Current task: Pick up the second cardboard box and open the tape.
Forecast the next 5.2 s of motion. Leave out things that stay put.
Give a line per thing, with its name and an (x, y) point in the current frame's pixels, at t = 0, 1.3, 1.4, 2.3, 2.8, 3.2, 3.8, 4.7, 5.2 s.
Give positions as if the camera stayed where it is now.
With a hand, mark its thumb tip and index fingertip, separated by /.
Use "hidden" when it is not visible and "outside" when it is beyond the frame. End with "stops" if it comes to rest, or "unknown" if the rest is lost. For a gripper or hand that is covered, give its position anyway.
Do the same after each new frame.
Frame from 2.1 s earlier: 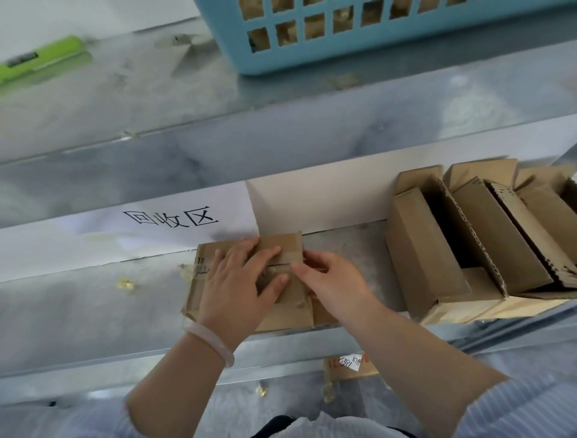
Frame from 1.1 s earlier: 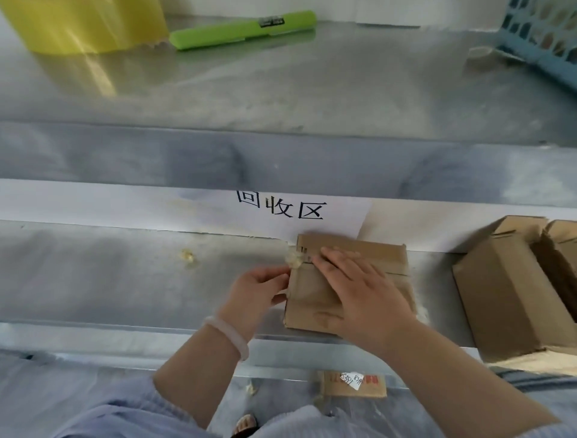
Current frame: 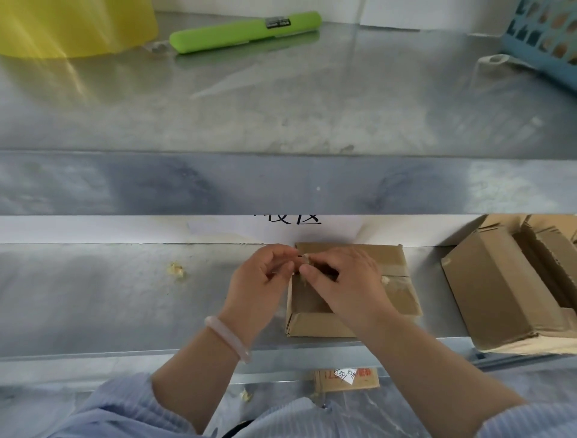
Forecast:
small cardboard box with white shipping label: (352, 289) (350, 291) (350, 292) (342, 293) (339, 294) (339, 294) (337, 294) (349, 297) (346, 294)
crumpled strip of clear tape: (302, 260) (316, 268) (324, 273) (339, 269) (347, 267) (347, 267) (365, 268) (393, 269) (387, 271)
left hand: (292, 265)/(299, 253) (308, 288)/(313, 269) (308, 288)/(313, 266) (313, 286)/(317, 258) (324, 286)/(323, 251) (327, 287)/(326, 250) (326, 290)/(333, 254) (334, 282)/(341, 255) (340, 282)/(350, 256)
right hand: (300, 265)/(302, 257) (317, 269)/(316, 267) (315, 274)/(319, 262) (335, 257)/(336, 262) (351, 261)/(354, 265) (345, 262)/(346, 257) (376, 269)/(374, 269) (395, 263)/(402, 268) (387, 272)/(399, 262)

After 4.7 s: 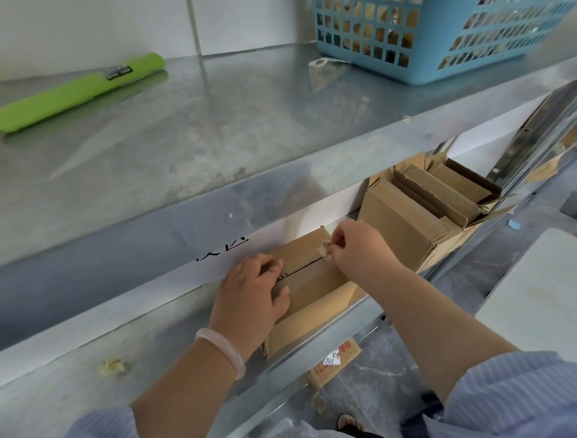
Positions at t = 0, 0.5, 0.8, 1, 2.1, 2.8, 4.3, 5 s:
small cardboard box with white shipping label: (302, 291) (299, 290) (301, 286) (302, 285) (306, 280) (309, 278) (314, 278) (317, 278)
crumpled strip of clear tape: (325, 248) (322, 252) (324, 253) (332, 245) (329, 249) (353, 235) (348, 247) (345, 256)
left hand: (284, 285)/(279, 258) (289, 282)/(287, 256) (297, 283)/(289, 261) (297, 282)/(288, 260) (312, 274)/(294, 254) (324, 268)/(303, 245) (332, 266)/(305, 247) (335, 265)/(307, 247)
right hand: (324, 242)/(331, 244) (322, 253)/(327, 240) (326, 251)/(323, 248) (336, 244)/(328, 240) (328, 243)/(328, 243) (349, 236)/(355, 238) (343, 259)/(333, 254) (336, 268)/(341, 258)

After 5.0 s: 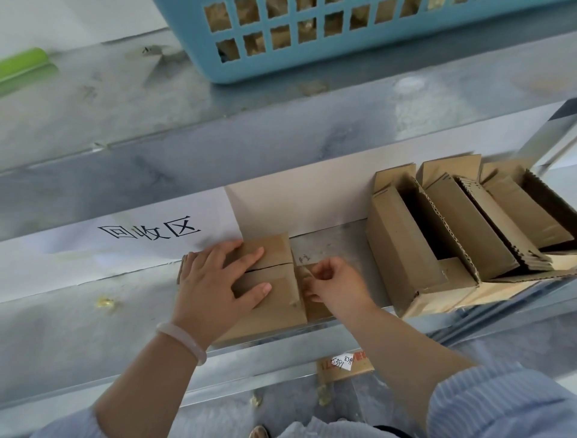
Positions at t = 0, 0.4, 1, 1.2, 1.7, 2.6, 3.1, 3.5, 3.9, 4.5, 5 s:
small cardboard box with white shipping label: (248, 289) (246, 290) (232, 292) (222, 302) (220, 304) (232, 324) (246, 321) (236, 319) (222, 289) stops
crumpled strip of clear tape: (305, 272) (331, 241) (329, 240) stops
left hand: (266, 281)/(259, 251) (265, 283)/(255, 250) (159, 285)/(167, 283) (154, 299)/(167, 291) (214, 323)/(177, 262) (153, 383)/(167, 336) (195, 328)/(151, 298) (192, 351)/(140, 284) (194, 352)/(144, 278) (167, 260)/(147, 246) (177, 317)/(153, 248)
right hand: (302, 280)/(311, 272) (336, 244)/(335, 228) (288, 255)/(277, 258) (272, 273)/(251, 256) (219, 318)/(257, 255) (268, 246)/(268, 276) (277, 311)/(280, 280) (274, 309)/(293, 268) (263, 302)/(271, 260) (277, 242)/(284, 234) (254, 268)/(272, 251)

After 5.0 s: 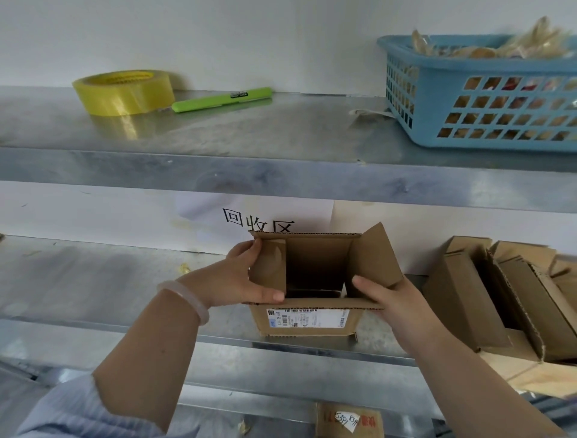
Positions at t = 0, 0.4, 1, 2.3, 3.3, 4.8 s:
small cardboard box with white shipping label: (316, 284) (316, 285) (314, 283) (285, 330) (276, 322) outside
left hand: (285, 292)/(261, 237) (291, 279)/(266, 240) (232, 254)/(256, 255) (262, 324)/(261, 295) (255, 335)/(252, 296) outside
right hand: (351, 275)/(357, 270) (353, 289)/(359, 278) (368, 284)/(359, 274) (309, 323)/(313, 290) (308, 332)/(321, 298) outside

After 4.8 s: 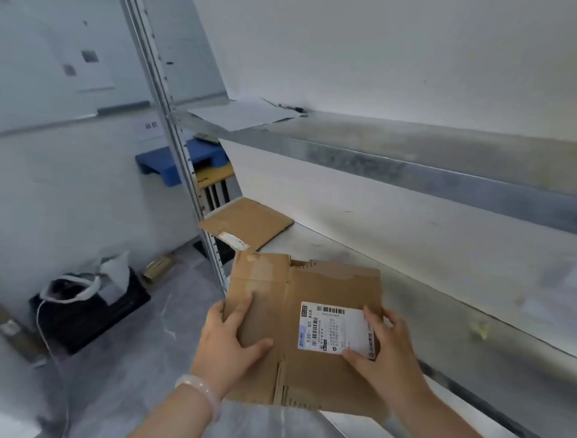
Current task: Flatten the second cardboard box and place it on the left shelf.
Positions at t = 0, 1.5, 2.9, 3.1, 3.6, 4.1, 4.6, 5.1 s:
small cardboard box with white shipping label: (305, 330) (229, 206) (226, 204) (228, 205) (225, 199) (237, 206) hidden hidden
left hand: (271, 338)/(247, 291) (230, 216)/(233, 200) (231, 229)/(248, 214) (232, 231)/(249, 214) (241, 224)/(254, 213) (318, 282)/(339, 266) outside outside
right hand: (341, 352)/(365, 306) (249, 235)/(273, 226) (236, 231)/(265, 220) (237, 230)/(267, 220) (247, 236)/(274, 227) (310, 308)/(362, 302) outside unknown

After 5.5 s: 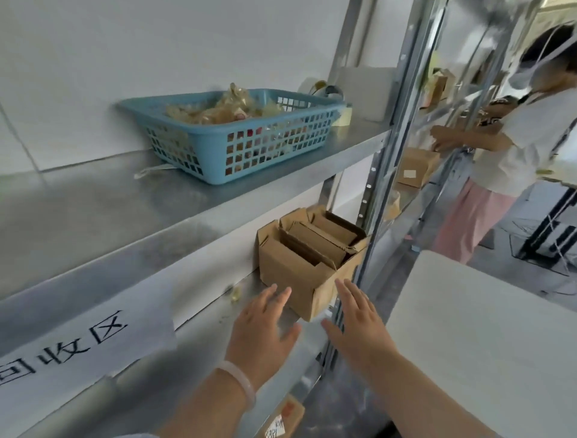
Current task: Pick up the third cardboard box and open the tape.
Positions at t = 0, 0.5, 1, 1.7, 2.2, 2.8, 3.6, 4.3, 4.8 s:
cardboard box with blue-marked label: (294, 271) (291, 264) (287, 280) (260, 303) (239, 331) (231, 331) stops
left hand: (299, 321)/(289, 284) (306, 277)/(277, 266) (298, 286)/(270, 274) (244, 300)/(184, 296) (207, 361)/(211, 347) (193, 379)/(191, 379) (188, 380)/(196, 377) (192, 364)/(188, 354) (170, 359)/(176, 361)
right hand: (323, 313)/(340, 273) (321, 287)/(313, 266) (312, 287)/(301, 274) (289, 305)/(266, 261) (253, 337)/(224, 310) (242, 345)/(215, 328) (231, 351)/(202, 320) (220, 336)/(199, 325) (221, 339)/(202, 328)

